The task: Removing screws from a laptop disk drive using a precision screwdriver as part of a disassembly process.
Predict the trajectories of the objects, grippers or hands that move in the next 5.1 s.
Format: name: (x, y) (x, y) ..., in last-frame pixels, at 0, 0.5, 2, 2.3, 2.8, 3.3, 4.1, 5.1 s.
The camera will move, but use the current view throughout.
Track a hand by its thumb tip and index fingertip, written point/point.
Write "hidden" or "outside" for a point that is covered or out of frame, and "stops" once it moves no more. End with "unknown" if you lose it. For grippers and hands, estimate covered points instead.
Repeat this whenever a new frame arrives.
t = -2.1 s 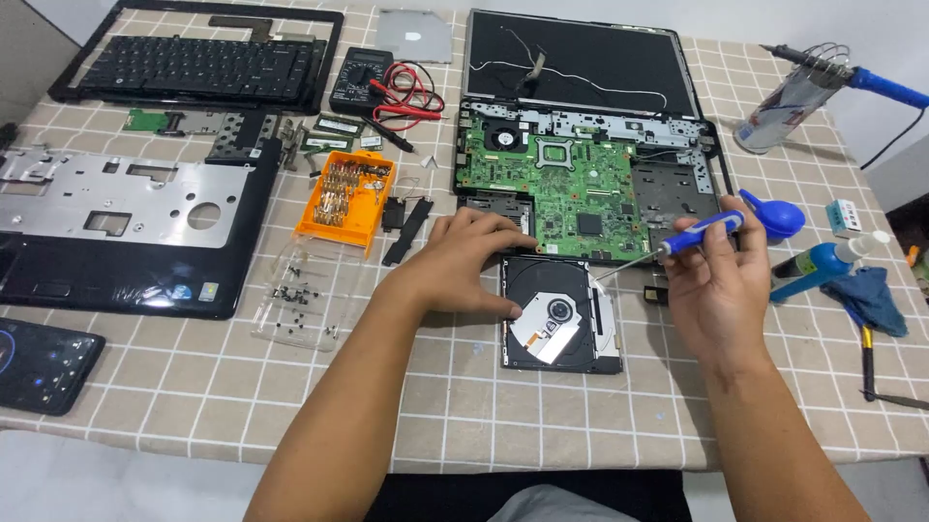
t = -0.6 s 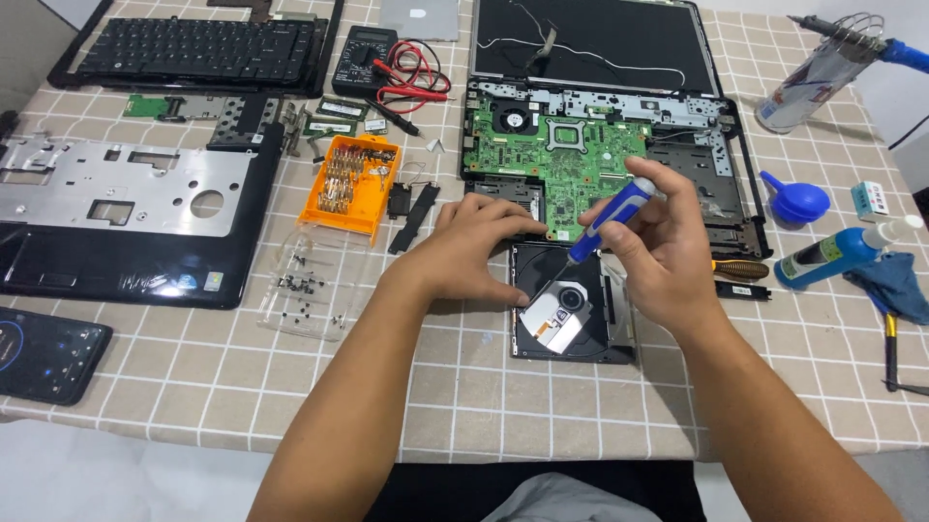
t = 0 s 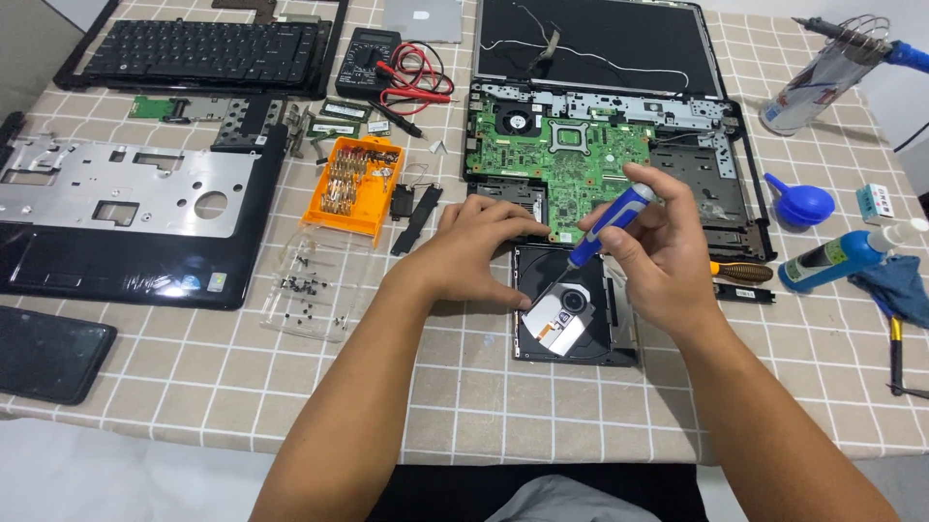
blue and grey screwdriver: (598, 239) (596, 241) (629, 276) (558, 298) (551, 300) (551, 294) (612, 220) (577, 244)
left hand: (525, 310)/(542, 234) (526, 312)/(543, 236) (522, 261)/(539, 229) (521, 261)/(531, 227) (520, 262)/(529, 226) (519, 262)/(529, 226) (522, 299)/(537, 240) (517, 312)/(546, 243)
right hand: (604, 231)/(628, 167) (603, 235)/(626, 170) (604, 291)/(586, 274) (547, 318)/(542, 303) (537, 317)/(536, 308) (537, 312)/(538, 306) (610, 237)/(600, 200) (573, 237)/(604, 202)

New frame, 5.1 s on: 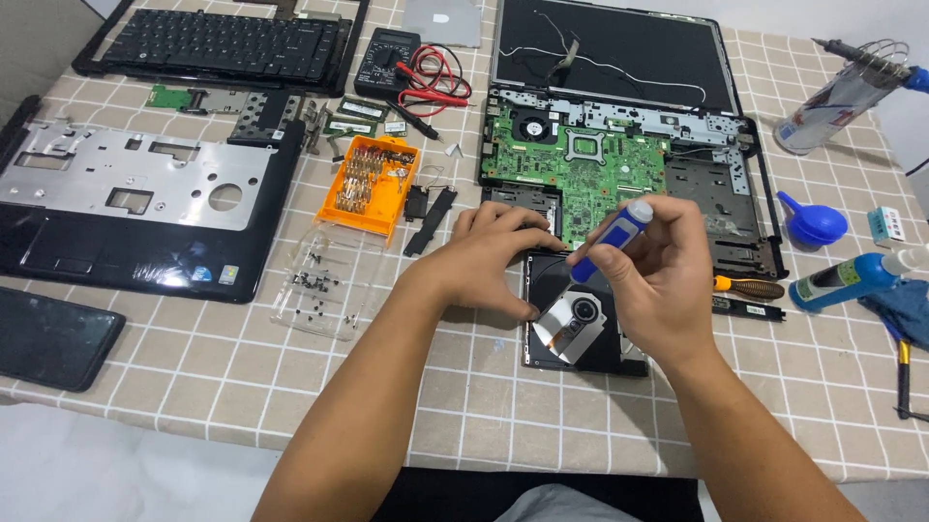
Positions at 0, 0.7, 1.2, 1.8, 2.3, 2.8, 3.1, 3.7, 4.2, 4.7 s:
blue and grey screwdriver: (599, 254) (597, 254) (591, 273) (645, 276) (563, 320) (558, 311) (563, 304) (550, 297) (552, 287) (553, 284)
left hand: (530, 318)/(562, 251) (529, 320)/(563, 252) (535, 319)/(558, 251) (535, 305)/(554, 251) (536, 282)/(552, 241) stops
right hand: (596, 246)/(628, 214) (594, 248)/(623, 216) (569, 282)/(623, 227) (622, 285)/(653, 245) (556, 336)/(545, 317) (556, 330)/(541, 299) (553, 324)/(540, 304) (541, 326)/(537, 316) (538, 327)/(541, 322) (537, 322)/(539, 315)

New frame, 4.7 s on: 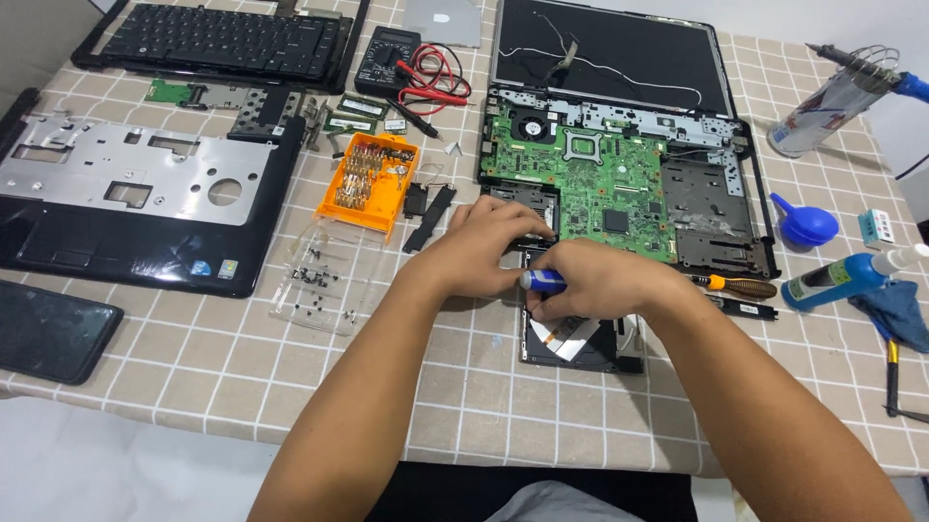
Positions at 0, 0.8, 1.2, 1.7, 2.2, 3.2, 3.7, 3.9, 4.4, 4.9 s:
blue and grey screwdriver: (550, 281) (552, 284) (556, 296) (555, 298) (550, 286) (557, 282) (591, 228) (557, 222) (535, 217) (533, 222)
right hand: (534, 319)/(536, 311) (535, 320)/(538, 313) (538, 322)/(529, 306) (541, 320)/(533, 309) (534, 319)/(536, 314) (540, 318)/(537, 308) (582, 239)/(582, 180) (555, 233)/(552, 159) (535, 232)/(536, 164) (535, 241)/(532, 173)

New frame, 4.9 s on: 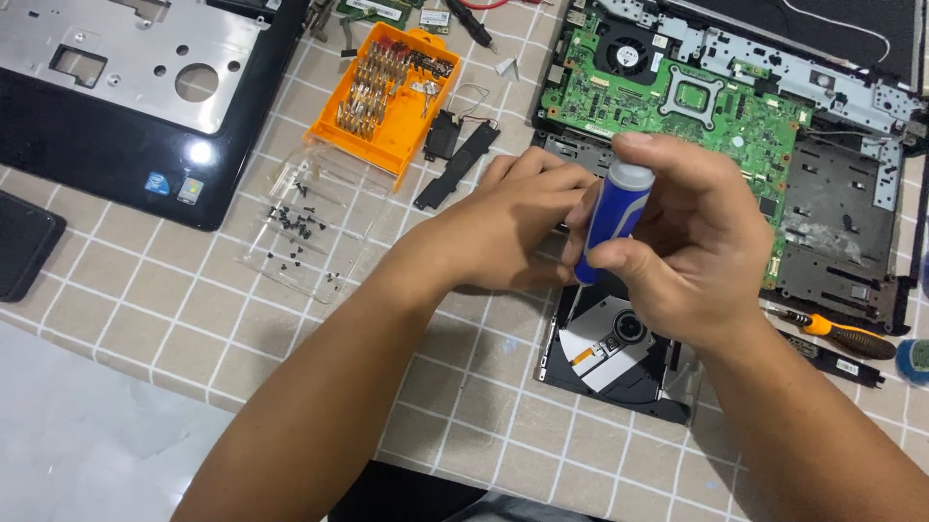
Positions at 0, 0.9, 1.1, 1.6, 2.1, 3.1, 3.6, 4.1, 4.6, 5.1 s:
blue and grey screwdriver: (607, 235) (606, 245) (604, 245) (605, 244) (604, 246) (608, 246) (682, 219) (775, 412) (786, 405) (786, 405)
orange and black precision screwdriver: (839, 332) (839, 332) (839, 332) (839, 332) (839, 332) (839, 332) (839, 332) (839, 332) (845, 334) (865, 336)
left hand: (569, 284)/(608, 227) (558, 281)/(611, 232) (557, 281)/(611, 233) (560, 282)/(614, 225) (560, 279)/(607, 238) (562, 279)/(608, 235) (577, 288)/(614, 223) (581, 282)/(620, 230) (611, 253)/(645, 204) (618, 332)/(639, 287)
right hand: (603, 266)/(628, 151) (597, 280)/(626, 167) (593, 282)/(618, 171) (596, 278)/(621, 170) (593, 280)/(622, 173) (599, 281)/(625, 172) (674, 236)/(741, 133) (758, 435)/(736, 372) (880, 370)/(891, 336) (900, 371)/(906, 348)

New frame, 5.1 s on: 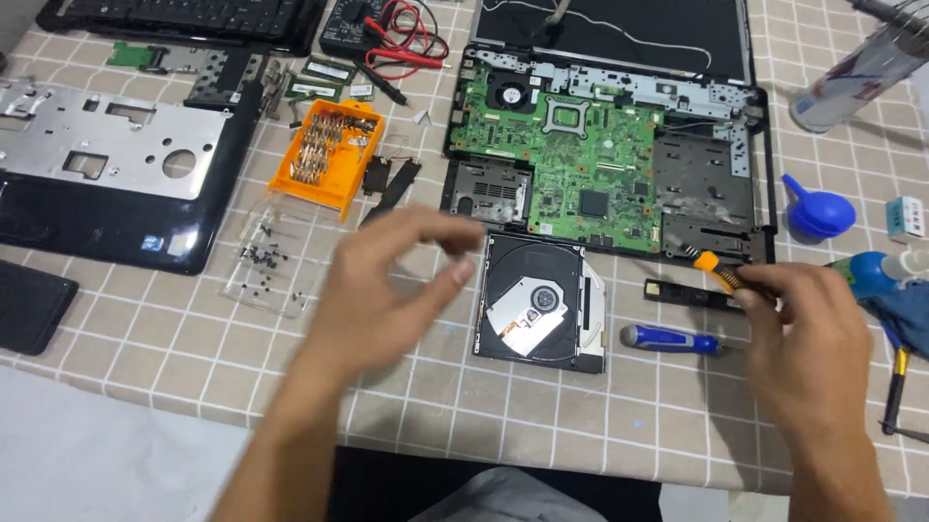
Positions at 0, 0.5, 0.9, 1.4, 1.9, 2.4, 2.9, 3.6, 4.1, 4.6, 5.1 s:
blue and grey screwdriver: (685, 342) (685, 342) (685, 342) (685, 342) (685, 342) (685, 342) (664, 343) (677, 353) (677, 349) (696, 350) (713, 346)
orange and black precision screwdriver: (721, 271) (431, 358) (381, 320) (394, 312) (383, 317) stops
metal tweezers: (910, 435) (910, 435) (910, 435) outside (762, 399) (776, 406) (533, 364) (468, 322) stops
small brush with blue bristles and yellow-black handle: (899, 374) (899, 374) (899, 374) (923, 387) (816, 395) stops
left hand: (474, 271)/(485, 239) (450, 370)/(458, 341) (379, 337)/(381, 289) (416, 321)/(399, 273) (731, 431)/(739, 384) (775, 414)/(790, 398) (520, 378)/(528, 362) (455, 336)/(456, 326) (459, 336)/(460, 326) stops
right hand: (748, 292)/(746, 273) (562, 432)/(563, 409) outside outside (777, 398)/(793, 363) (801, 413)/(792, 398) (677, 370)/(685, 350) (646, 361)/(658, 321) (647, 356)/(657, 320) (661, 356)/(677, 323) (676, 346)/(695, 316)

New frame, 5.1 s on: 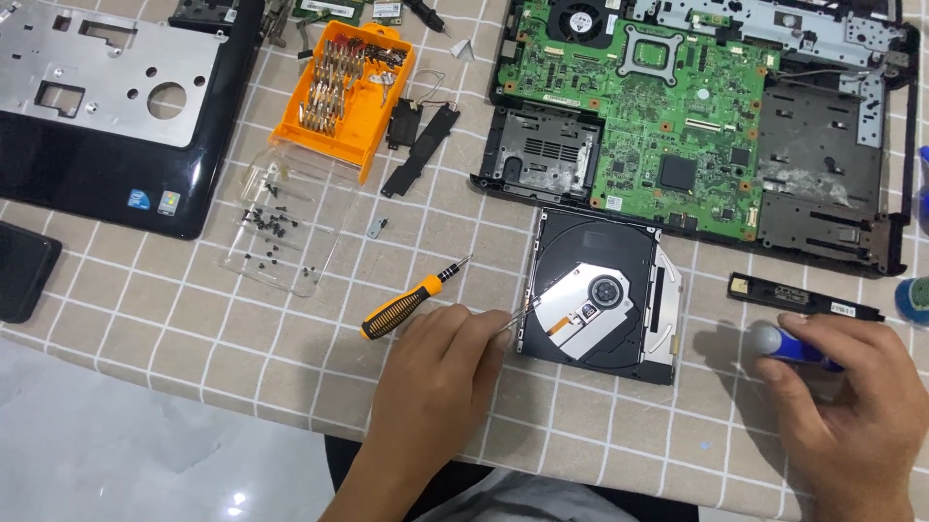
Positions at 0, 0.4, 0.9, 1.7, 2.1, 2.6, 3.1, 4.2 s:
blue and grey screwdriver: (798, 349) (796, 348) (905, 396) (765, 215) (683, 255) (670, 251) (669, 254) (617, 307)
left hand: (502, 339)/(503, 319) (504, 337)/(505, 320) (495, 341)/(503, 333) (489, 325)/(499, 322) (485, 322)/(500, 321) (486, 325)/(496, 328) (484, 328)/(493, 335) (479, 333)/(490, 352)
right hand: (765, 353)/(796, 321) (758, 352)/(790, 320) (890, 395)/(892, 357) (732, 230)/(765, 184) (644, 271)/(694, 218) (628, 268)/(675, 215) (628, 272)/(674, 221) (587, 318)/(596, 274)

